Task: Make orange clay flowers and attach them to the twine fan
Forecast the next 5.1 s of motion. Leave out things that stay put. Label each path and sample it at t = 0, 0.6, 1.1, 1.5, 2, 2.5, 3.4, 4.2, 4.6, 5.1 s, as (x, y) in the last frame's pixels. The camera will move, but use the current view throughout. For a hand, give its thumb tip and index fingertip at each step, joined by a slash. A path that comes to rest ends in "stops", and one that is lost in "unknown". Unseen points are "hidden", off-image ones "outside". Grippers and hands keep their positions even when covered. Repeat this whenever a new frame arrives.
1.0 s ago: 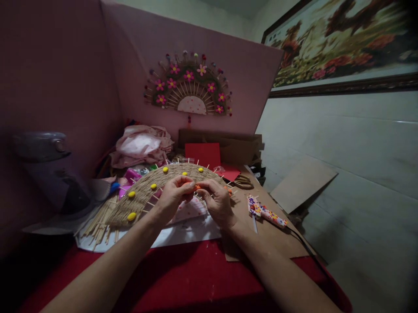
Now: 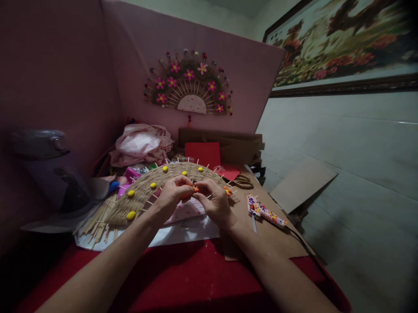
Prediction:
left hand: (195, 190)/(192, 188) (193, 191)/(192, 187) (193, 192)/(192, 187) (191, 181)/(189, 184) (197, 186)/(196, 195) stops
right hand: (195, 193)/(194, 189) (194, 193)/(193, 192) (193, 193)/(193, 193) (203, 183)/(202, 182) (198, 189)/(198, 187) (196, 191)/(195, 188) (199, 188)/(198, 188) stops

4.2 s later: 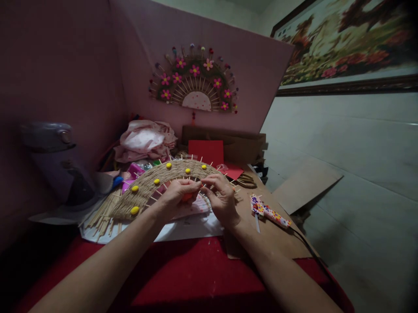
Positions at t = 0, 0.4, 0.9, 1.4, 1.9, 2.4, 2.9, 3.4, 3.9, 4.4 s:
small orange clay petal: (202, 184) (203, 185) (203, 185) (202, 186) (202, 185) (203, 185) (203, 186) (203, 183) (202, 184) (228, 174)
left hand: (202, 183)/(198, 192) (202, 183)/(199, 190) (201, 182)/(199, 191) (202, 184)/(199, 192) (202, 183)/(200, 191) (203, 184)/(199, 193) (202, 183)/(200, 192) (202, 183)/(202, 189) (201, 181)/(200, 191) (207, 176)/(206, 179)
right hand: (202, 186)/(201, 184) (203, 186)/(202, 185) (204, 187)/(203, 185) (205, 186)/(202, 186) (208, 185)/(201, 182) (206, 185)/(203, 184) (205, 185)/(203, 185) (206, 184)/(201, 178) (203, 185)/(202, 183) (230, 166)/(225, 170)

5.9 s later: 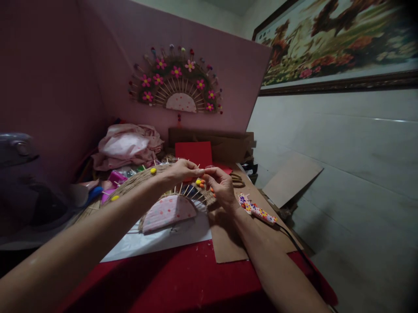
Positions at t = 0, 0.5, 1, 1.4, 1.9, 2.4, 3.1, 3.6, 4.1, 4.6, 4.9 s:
orange clay lump: hidden (189, 186) (185, 188) (186, 190) (183, 194) (181, 196) (181, 197) (181, 197) (181, 198) hidden hidden
small orange clay petal: (204, 175) (202, 175) (200, 177) (198, 176) (195, 179) (194, 181) (195, 182) (193, 182) (193, 183) (201, 173) (202, 175)
left hand: (208, 169)/(198, 179) (204, 174)/(200, 181) (201, 176)/(197, 179) (200, 174)/(198, 180) (196, 179)/(196, 182) (195, 180)/(193, 187) (196, 184)/(194, 188) (194, 182)/(194, 188) (194, 184)/(192, 189) (191, 190)/(192, 192) (188, 195)/(190, 199)
right hand: (203, 175)/(203, 173) (202, 175)/(203, 174) (202, 176)/(198, 175) (201, 176)/(200, 175) (203, 184)/(194, 170) (196, 181)/(194, 180) (197, 179)/(196, 183) (195, 181)/(194, 181) (194, 182)/(193, 182) (201, 174)/(202, 173) (201, 176)/(200, 174)

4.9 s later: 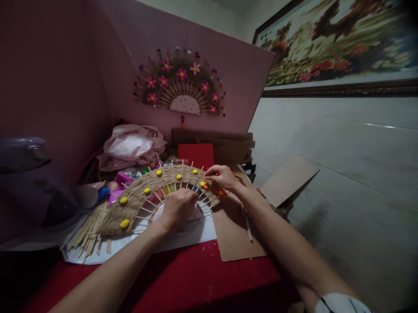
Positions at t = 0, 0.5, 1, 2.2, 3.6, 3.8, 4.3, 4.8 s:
left hand: (194, 197)/(195, 201) (193, 198)/(194, 202) (193, 198)/(194, 202) (193, 199)/(194, 203) (194, 199)/(194, 203) (195, 199)/(194, 203) (195, 198)/(195, 203) (182, 172)/(188, 179)
right hand: (206, 178)/(205, 176) (205, 180)/(204, 179) (208, 178)/(202, 179) (210, 185)/(204, 179) (212, 181)/(204, 181) (212, 180)/(204, 181) (209, 185)/(202, 181) (184, 195)/(183, 188)

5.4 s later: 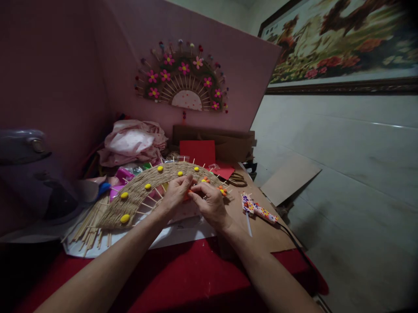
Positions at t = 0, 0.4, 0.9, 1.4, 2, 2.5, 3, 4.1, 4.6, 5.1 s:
left hand: (196, 175)/(199, 187) (198, 187)/(197, 189) (197, 187)/(198, 182) (197, 187)/(197, 182) (198, 178)/(197, 191) (199, 187)/(197, 186) (197, 185)/(197, 184) (201, 181)/(198, 192) stops
right hand: (191, 193)/(190, 193) (199, 188)/(197, 189) (199, 188)/(196, 187) (198, 190)/(198, 192) (197, 191)/(195, 190) (198, 190)/(196, 189) (203, 185)/(202, 182) (206, 184)/(202, 184) (204, 185)/(201, 188) (207, 183)/(204, 185)

